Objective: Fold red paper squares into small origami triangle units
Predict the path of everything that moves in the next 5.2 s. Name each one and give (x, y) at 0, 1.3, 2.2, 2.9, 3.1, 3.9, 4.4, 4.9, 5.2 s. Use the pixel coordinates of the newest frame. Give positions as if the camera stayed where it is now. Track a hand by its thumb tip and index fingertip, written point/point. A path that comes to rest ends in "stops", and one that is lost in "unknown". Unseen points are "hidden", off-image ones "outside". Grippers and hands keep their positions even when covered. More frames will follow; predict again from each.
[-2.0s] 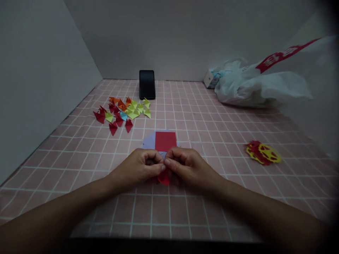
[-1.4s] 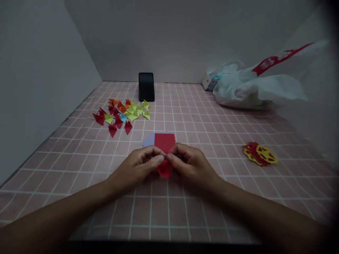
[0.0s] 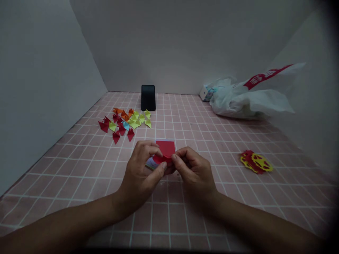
left hand: (162, 161)/(163, 157) (164, 162)/(168, 167) (163, 158)/(158, 143) (165, 158)/(157, 146) (166, 163)/(161, 154) (164, 163)/(163, 158) (165, 161)/(166, 163) stops
right hand: (172, 155)/(173, 163) (171, 157)/(172, 165) (169, 158)/(172, 165) (164, 163)/(166, 169) (164, 161)/(166, 169) (165, 161)/(167, 161) (165, 161)/(167, 163) (167, 157)/(168, 163) (166, 160)/(167, 161)

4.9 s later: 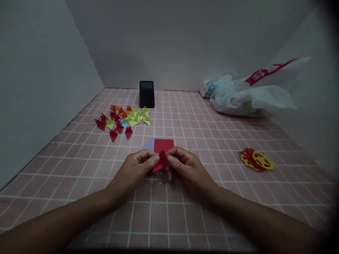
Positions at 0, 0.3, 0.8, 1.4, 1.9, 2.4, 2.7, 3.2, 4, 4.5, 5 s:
folded red origami paper: (161, 162) (161, 163) (162, 163) (162, 167) (160, 168) (161, 168) (160, 169) (161, 172) stops
left hand: (164, 156)/(162, 165) (164, 159)/(164, 163) (164, 160)/(164, 162) (165, 160)/(163, 165) (163, 159)/(162, 166) (163, 160)/(162, 164) stops
right hand: (166, 156)/(166, 162) (164, 159)/(165, 160) (166, 155)/(167, 162) (162, 162)/(167, 163) (162, 166)/(164, 165) (164, 160)/(165, 166) (164, 161)/(165, 166) (163, 162)/(165, 167) (163, 164)/(165, 169) (164, 162)/(166, 171) (162, 165)/(166, 169)

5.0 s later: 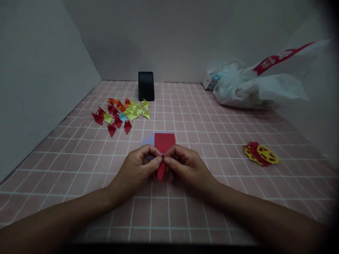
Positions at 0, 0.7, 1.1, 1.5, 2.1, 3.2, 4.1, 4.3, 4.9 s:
left hand: (164, 158)/(161, 160) (163, 162)/(162, 165) (162, 160)/(160, 163) (164, 156)/(162, 164) (163, 156)/(160, 166) (163, 156)/(162, 165) (164, 158)/(161, 165) (164, 162)/(163, 167) (167, 165)/(164, 163)

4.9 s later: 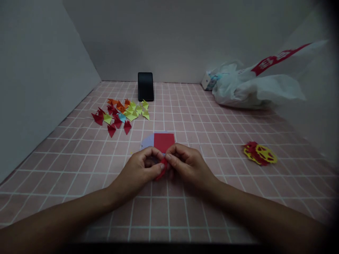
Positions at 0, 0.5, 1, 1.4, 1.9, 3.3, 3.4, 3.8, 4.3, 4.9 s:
folded red origami paper: (163, 169) (161, 166) (162, 164) (162, 163) (162, 158) (162, 153) (162, 153) (164, 155) (163, 160) (164, 158)
left hand: (166, 165)/(164, 163) (164, 158)/(162, 158) (162, 159)/(162, 156) (161, 159)/(161, 153) (161, 160)/(161, 150) (160, 158)/(159, 156) (160, 158)/(160, 156) (159, 159)/(160, 157) (158, 159)/(161, 159) (164, 159)/(161, 157)
right hand: (165, 156)/(169, 164) (164, 158)/(166, 163) (163, 158)/(165, 162) (163, 159)/(165, 161) (168, 154)/(167, 153) (162, 160)/(165, 161) (163, 160)/(166, 163) (168, 154)/(168, 165) (165, 158)/(170, 165) (167, 151)/(169, 156)

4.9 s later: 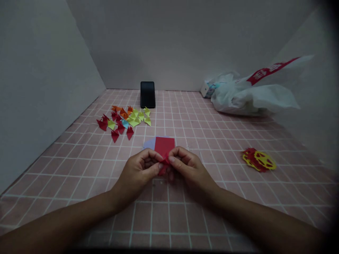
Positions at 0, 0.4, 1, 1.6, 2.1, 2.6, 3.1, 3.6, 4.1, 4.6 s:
left hand: (165, 164)/(162, 162) (165, 167)/(161, 164) (163, 161)/(160, 159) (167, 173)/(168, 154) (164, 165)/(161, 157) (160, 160)/(160, 164) (161, 162)/(158, 167) (160, 160)/(160, 162) (158, 158)/(157, 163) (163, 161)/(163, 162)
right hand: (167, 157)/(170, 162) (165, 166)/(169, 164) (170, 164)/(165, 168) (169, 155)/(172, 160) (170, 155)/(176, 161) (168, 157)/(175, 162) (168, 158)/(170, 163) (168, 157)/(173, 163) (168, 160)/(173, 166) (169, 157)/(173, 164)

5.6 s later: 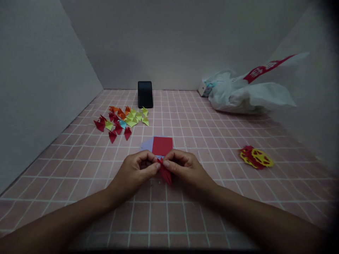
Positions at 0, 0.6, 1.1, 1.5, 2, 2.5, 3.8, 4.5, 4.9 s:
folded red origami paper: (165, 171) (166, 172) (165, 169) (165, 172) (162, 172) (163, 171) (162, 164) (164, 159) (164, 160)
left hand: (161, 165)/(158, 167) (162, 165)/(161, 169) (157, 162)/(159, 165) (161, 165)/(162, 169) (159, 162)/(155, 159) (161, 165)/(162, 160) (161, 161)/(157, 170) (162, 161)/(158, 169) (163, 162)/(159, 172)

